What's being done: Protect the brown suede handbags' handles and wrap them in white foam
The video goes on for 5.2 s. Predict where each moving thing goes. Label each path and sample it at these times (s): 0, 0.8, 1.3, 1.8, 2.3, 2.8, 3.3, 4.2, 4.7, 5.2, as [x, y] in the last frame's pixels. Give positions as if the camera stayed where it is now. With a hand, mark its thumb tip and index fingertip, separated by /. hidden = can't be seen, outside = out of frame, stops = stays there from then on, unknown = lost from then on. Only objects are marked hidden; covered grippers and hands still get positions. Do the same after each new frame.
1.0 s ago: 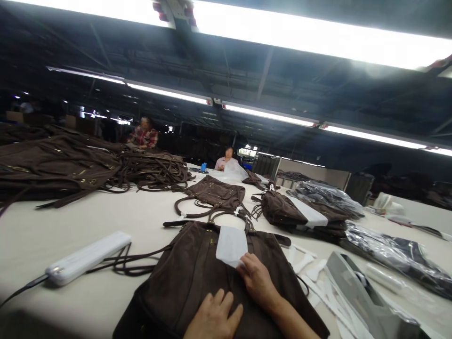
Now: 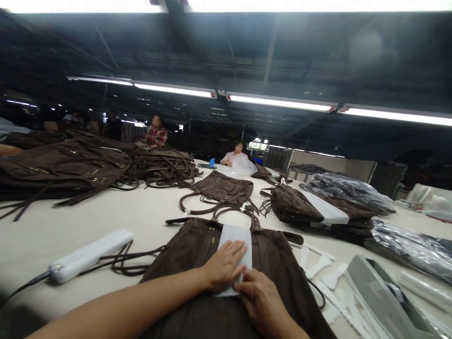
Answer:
white foam strip: [234, 256] [231, 263] [232, 265] [235, 276] [234, 273] [232, 279] [226, 300] [226, 300] [231, 295] [226, 296]
left hand: [243, 269]/[247, 248] [241, 277]/[243, 252] [236, 297]/[243, 261] [232, 304]/[244, 270] [231, 304]/[244, 269] [231, 304]/[244, 269] [229, 303]/[240, 279] [232, 252]/[231, 253] [235, 252]/[233, 255] [234, 242]/[232, 252]
right hand: [240, 295]/[232, 301] [233, 308]/[228, 310] [235, 310]/[230, 312] outside outside outside [238, 285]/[250, 294] [255, 293]/[239, 272] [256, 225]/[253, 233] [242, 283]/[233, 267]

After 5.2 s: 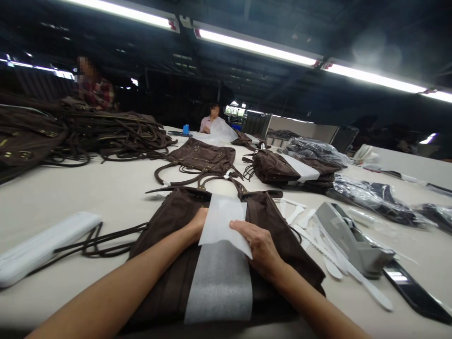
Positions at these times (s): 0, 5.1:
right hand: [237, 240]/[227, 228] [410, 230]/[402, 235]

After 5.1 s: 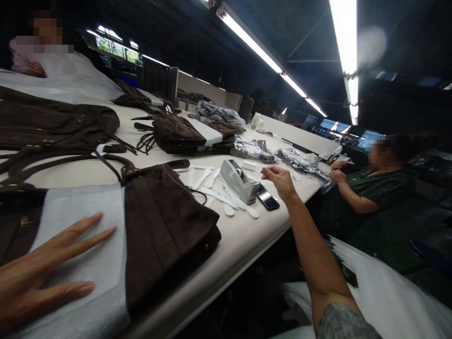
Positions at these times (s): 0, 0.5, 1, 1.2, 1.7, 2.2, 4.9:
clear tape piece: [257, 172] [259, 195] [257, 209] [202, 242] [94, 275] [108, 290] [123, 295]
right hand: [263, 170]/[261, 174] [261, 193]/[260, 198] [261, 209]/[259, 210] [202, 255]/[202, 250] [75, 283]/[86, 287] [91, 293]/[108, 288] [263, 194]/[266, 200]

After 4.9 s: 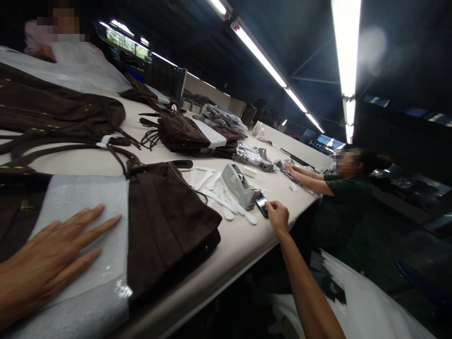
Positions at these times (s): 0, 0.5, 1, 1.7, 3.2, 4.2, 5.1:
white foam strip: hidden [69, 267] [77, 259] [75, 261] [78, 255] [69, 270] [70, 257]
clear tape piece: [263, 201] [92, 299] [84, 281] [87, 290] [80, 282] [80, 282] hidden
clear tape piece: hidden hidden hidden hidden hidden [257, 197] outside
right hand: [263, 199]/[265, 206] [47, 323]/[69, 335] [44, 299]/[58, 309] [50, 308]/[67, 307] [259, 178]/[258, 185] [260, 198]/[260, 204] outside

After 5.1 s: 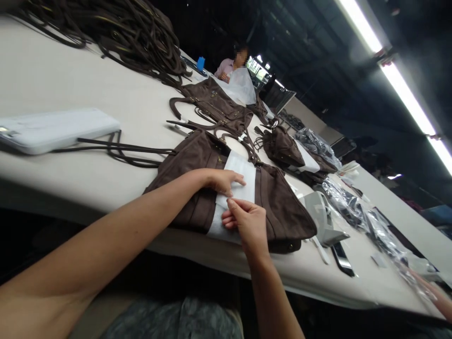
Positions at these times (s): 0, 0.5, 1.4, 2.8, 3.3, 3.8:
brown suede handbag bundle: [230, 193] [230, 193] [230, 193] [371, 35] [229, 184] [217, 220]
white foam strip: [234, 195] [235, 195] [237, 195] [303, 121] [236, 191] [216, 228]
left hand: [229, 197]/[245, 185] [236, 199]/[244, 186] [222, 224]/[245, 212] unknown

